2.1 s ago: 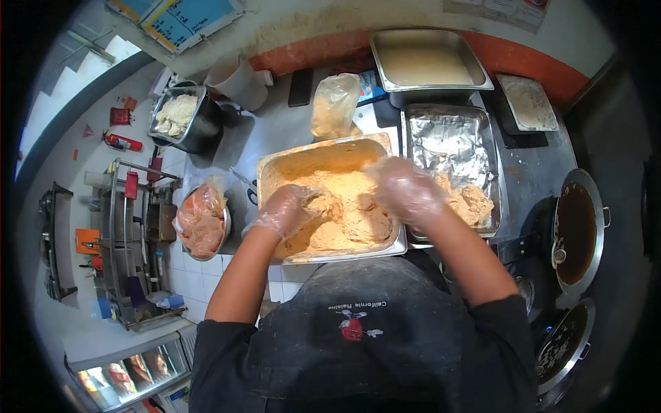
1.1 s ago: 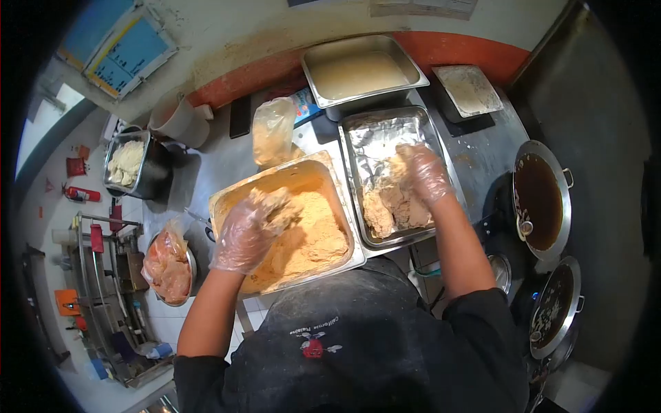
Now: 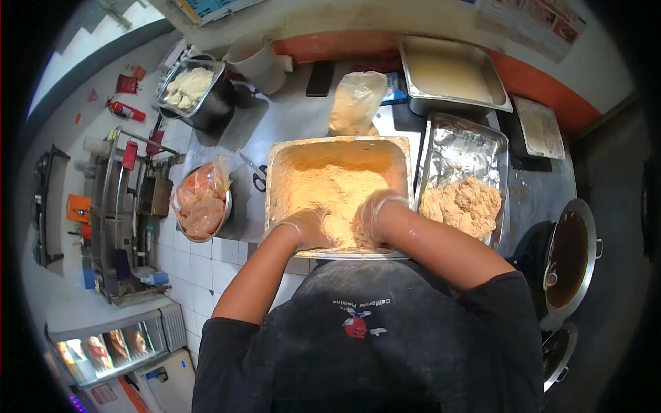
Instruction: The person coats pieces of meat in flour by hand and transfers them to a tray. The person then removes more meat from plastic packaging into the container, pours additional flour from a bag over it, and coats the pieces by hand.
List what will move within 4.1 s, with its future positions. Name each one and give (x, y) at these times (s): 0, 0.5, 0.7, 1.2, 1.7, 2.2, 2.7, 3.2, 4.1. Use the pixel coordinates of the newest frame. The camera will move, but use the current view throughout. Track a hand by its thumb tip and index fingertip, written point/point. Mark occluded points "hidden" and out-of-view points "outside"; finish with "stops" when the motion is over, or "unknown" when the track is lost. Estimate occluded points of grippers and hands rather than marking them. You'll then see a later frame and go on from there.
flour-coated meat piece: (362, 226) (361, 208) (362, 189) (437, 180) (436, 184) (436, 184) (436, 184) (436, 184) hidden
flour-coated meat piece: hidden (340, 218) (336, 223) (333, 199) (382, 189) (455, 181) (459, 184) (459, 184) hidden
flour-coated meat piece: hidden hidden hidden hidden hidden (355, 226) (324, 212) (327, 224) (460, 207)
flour-coated meat piece: hidden hidden hidden hidden hidden hidden (361, 218) (358, 226) (487, 199)
left hand: (332, 243)/(324, 211) (342, 230)/(340, 204) (337, 238)/(338, 212) (340, 213)/(338, 190) (343, 209)/(328, 161) (357, 242)/(354, 216) (321, 221)/(319, 201) (328, 234)/(324, 215) (452, 215)/(462, 194)
right hand: (373, 227)/(375, 221) (367, 215)/(366, 206) (369, 195)/(366, 186) (445, 189)/(443, 175) (383, 198)/(383, 178) (450, 192)/(453, 184) (376, 220)/(369, 214) (367, 224)/(363, 218) (485, 195)/(489, 180)

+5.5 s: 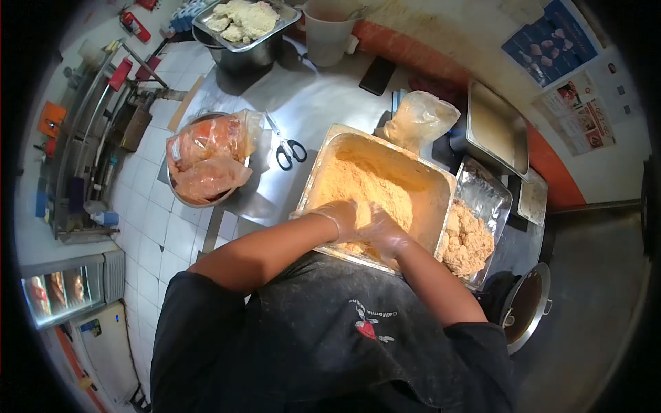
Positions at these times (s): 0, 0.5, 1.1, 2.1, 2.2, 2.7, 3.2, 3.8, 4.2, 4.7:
black-handled scissors: (285, 146) (285, 146) (285, 146) (285, 146) (285, 146) (285, 146) (285, 146) (280, 137) (276, 131) (273, 128)
labelled plastic bag of pink meat: (211, 139) (211, 139) (211, 139) (211, 139) (211, 139) (211, 139) (198, 140) (202, 139) (167, 142) (159, 157)
clear red-stained plastic meat bag: (211, 179) (211, 179) (189, 179) (185, 158) (181, 158) (195, 185) (198, 189) (175, 184) stops
left hand: (355, 234)/(348, 213) (336, 228)/(343, 212) (230, 188)/(224, 171) (170, 163)/(174, 154) (170, 161)/(173, 149) (165, 165)/(166, 158) (228, 132)/(231, 123) (242, 133)/(243, 128) (162, 94)/(166, 84) (134, 102)/(138, 98)
right hand: (350, 231)/(365, 204) (385, 218)/(393, 207) (277, 151)/(280, 147) (216, 166)/(214, 143) (214, 161)/(211, 144) (214, 194)/(218, 188) (210, 196)/(206, 191) (290, 147)/(293, 138) (285, 139)/(289, 135) (282, 134)/(285, 134)

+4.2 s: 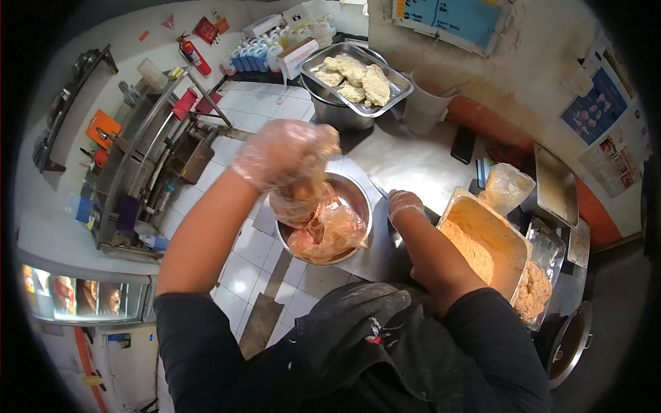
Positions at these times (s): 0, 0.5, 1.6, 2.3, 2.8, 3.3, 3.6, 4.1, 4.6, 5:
black-handled scissors: (386, 195) (384, 193) (395, 183) (385, 205) (365, 202) (364, 206) (390, 195) hidden hidden hidden
labelled plastic bag of pink meat: (299, 198) (296, 217) (302, 224) (323, 217) (325, 212) (336, 209) (342, 217) (330, 213) (365, 239) (365, 239)
left hand: (327, 156)/(324, 143) (313, 160)/(309, 155) (317, 195)/(321, 180) (385, 184)/(381, 174) (346, 111)/(355, 112) (296, 183)/(308, 181) (292, 187)/(302, 185) (299, 199)/(298, 182) (332, 236)/(326, 208) (326, 230)/(323, 215)
right hand: (395, 204)/(397, 200) (394, 199)/(394, 198) (401, 199)/(396, 182) (390, 232)/(389, 207) (374, 215)/(366, 201) (358, 229)/(358, 205) (394, 210)/(402, 203) (365, 225)/(368, 217) (342, 230)/(342, 211) (330, 228)/(328, 204)

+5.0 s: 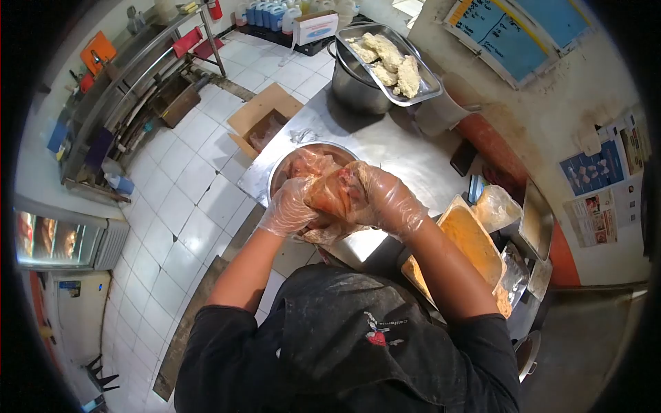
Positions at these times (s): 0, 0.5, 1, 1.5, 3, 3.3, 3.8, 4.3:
clear red-stained plastic meat bag: (335, 197) (364, 204) (454, 237) (472, 272) (549, 270) (536, 276) (529, 285) (501, 268)
steel pan of seasoned flour: (458, 255) (458, 255) (458, 255) (458, 255) (458, 255) (456, 271) (446, 268) (455, 265)
pile of red meat pieces: (333, 204) (340, 212) (351, 228) (396, 236) (441, 273) stops
left hand: (330, 207)/(330, 190) (318, 201)/(335, 188) (405, 212)/(413, 212) (456, 253)/(448, 244) (566, 271)/(562, 256) (451, 250)/(450, 236) (443, 230)/(443, 221) (472, 256)/(468, 253)
right hand: (341, 206)/(344, 180) (375, 218)/(376, 185) (458, 259)/(472, 221) (470, 293)/(488, 266) (528, 282)/(538, 260) (527, 280)/(532, 267) (519, 294)/(525, 281) (505, 290)/(517, 271)

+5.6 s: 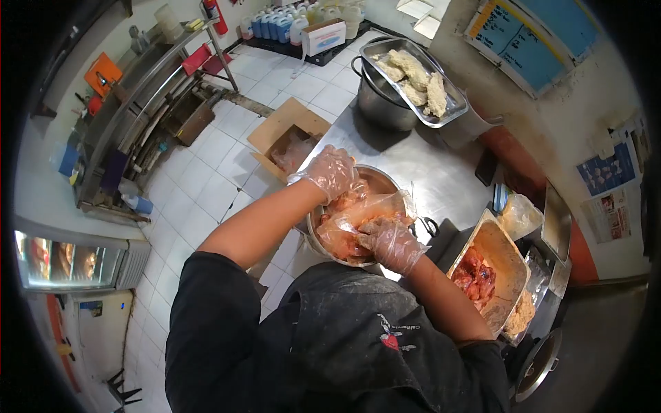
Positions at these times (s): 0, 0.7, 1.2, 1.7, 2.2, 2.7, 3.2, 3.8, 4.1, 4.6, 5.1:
labelled plastic bag of pink meat: (345, 196) (367, 210) (388, 227) (401, 236) stops
clear red-stained plastic meat bag: (364, 225) (350, 245) (335, 256) (335, 256) hidden hidden hidden hidden hidden hidden hidden
pile of red meat pieces: (474, 277) (474, 277) (474, 277) (474, 277) (474, 277) (468, 282) (479, 287) (468, 273) (476, 264) (465, 263) (480, 266)
left hand: (347, 181)/(342, 174) (370, 196)/(369, 193) (371, 181)/(370, 179) (390, 229)/(390, 210) (469, 255)/(480, 237) (489, 246)/(471, 240) (501, 262)/(485, 262) (468, 298)/(454, 269) (472, 293)/(460, 263) (464, 300)/(450, 280) (485, 275)/(478, 250)
right hand: (366, 247)/(361, 239) (372, 254)/(365, 248) (384, 247)/(378, 237) (502, 293)/(507, 287) (491, 281)/(503, 260) (495, 255)/(487, 265) (505, 263)/(495, 269) (470, 297)/(469, 289) (483, 305)/(483, 304) (454, 307)/(454, 307) (501, 286)/(500, 272)

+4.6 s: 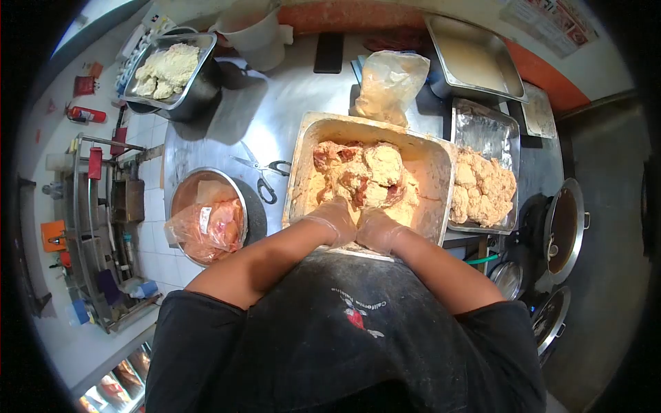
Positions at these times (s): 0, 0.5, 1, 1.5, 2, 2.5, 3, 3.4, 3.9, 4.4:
clear plastic bag of flour: (390, 87) (390, 87) (390, 87) (390, 87) (390, 87) (390, 87) (390, 87) (390, 87) (392, 89) (541, 72)
left hand: (359, 231)/(337, 212) (350, 196)/(330, 166) (370, 189)/(341, 150) (371, 210)/(345, 180) (361, 181)/(346, 192) (356, 234)/(330, 217) (347, 224)/(328, 216) (374, 175)/(353, 156) (410, 67)/(408, 60) (552, 16)/(541, 5)
right hand: (361, 240)/(368, 237) (383, 198)/(386, 172) (369, 171)/(388, 163) (372, 207)/(396, 186) (373, 220)/(389, 179) (365, 241)/(373, 236) (390, 218)/(409, 192) (379, 195)/(404, 172) (398, 243)/(403, 222) (463, 176)/(455, 134)

